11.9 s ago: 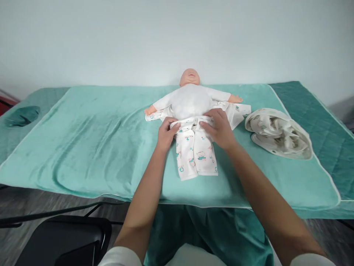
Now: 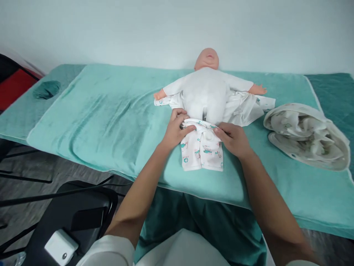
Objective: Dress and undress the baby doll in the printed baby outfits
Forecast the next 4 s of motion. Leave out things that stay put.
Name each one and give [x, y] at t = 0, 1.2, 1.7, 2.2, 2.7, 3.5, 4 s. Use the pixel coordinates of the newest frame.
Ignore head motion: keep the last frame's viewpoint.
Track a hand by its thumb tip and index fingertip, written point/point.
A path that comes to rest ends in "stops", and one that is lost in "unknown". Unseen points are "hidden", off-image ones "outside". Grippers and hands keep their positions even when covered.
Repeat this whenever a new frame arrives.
baby doll with white cloth body: [205, 92] [205, 92] [205, 92] [205, 92] [205, 92] [160, 80] [134, 84]
printed white baby pants: [202, 144] [201, 156] [200, 190] [170, 146] [152, 140] stops
left hand: [195, 127]/[190, 122] [182, 170]/[190, 148] [143, 161]/[144, 150] [80, 64]/[100, 67] [183, 133]/[183, 126] [141, 74]/[151, 84] [119, 91]/[124, 95]
right hand: [213, 129]/[225, 139] [210, 176]/[207, 154] [197, 217]/[237, 202] unknown

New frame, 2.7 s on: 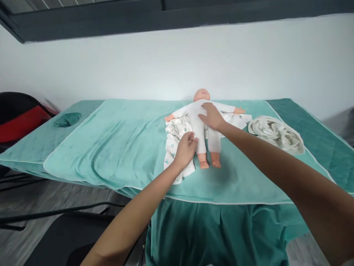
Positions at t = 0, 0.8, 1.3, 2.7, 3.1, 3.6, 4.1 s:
baby doll with white cloth body: [202, 118] [173, 108] [154, 111] stops
printed white baby pants: [176, 144] [176, 144] [176, 144] [239, 139] [214, 153] [124, 178] hidden
printed white baby shirt: [233, 120] [233, 120] [233, 120] [243, 164] [217, 179] [132, 194] hidden
left hand: [195, 139]/[194, 135] [164, 103]/[168, 109] [143, 115]/[144, 119] [218, 117]/[218, 112] [201, 166]/[177, 138] [124, 179]/[108, 167] unknown
right hand: [198, 116]/[199, 108] [175, 89]/[177, 91] [177, 100]/[182, 103] [233, 159]/[228, 155] [214, 144]/[203, 141] [191, 175]/[181, 163] [211, 154]/[208, 151]

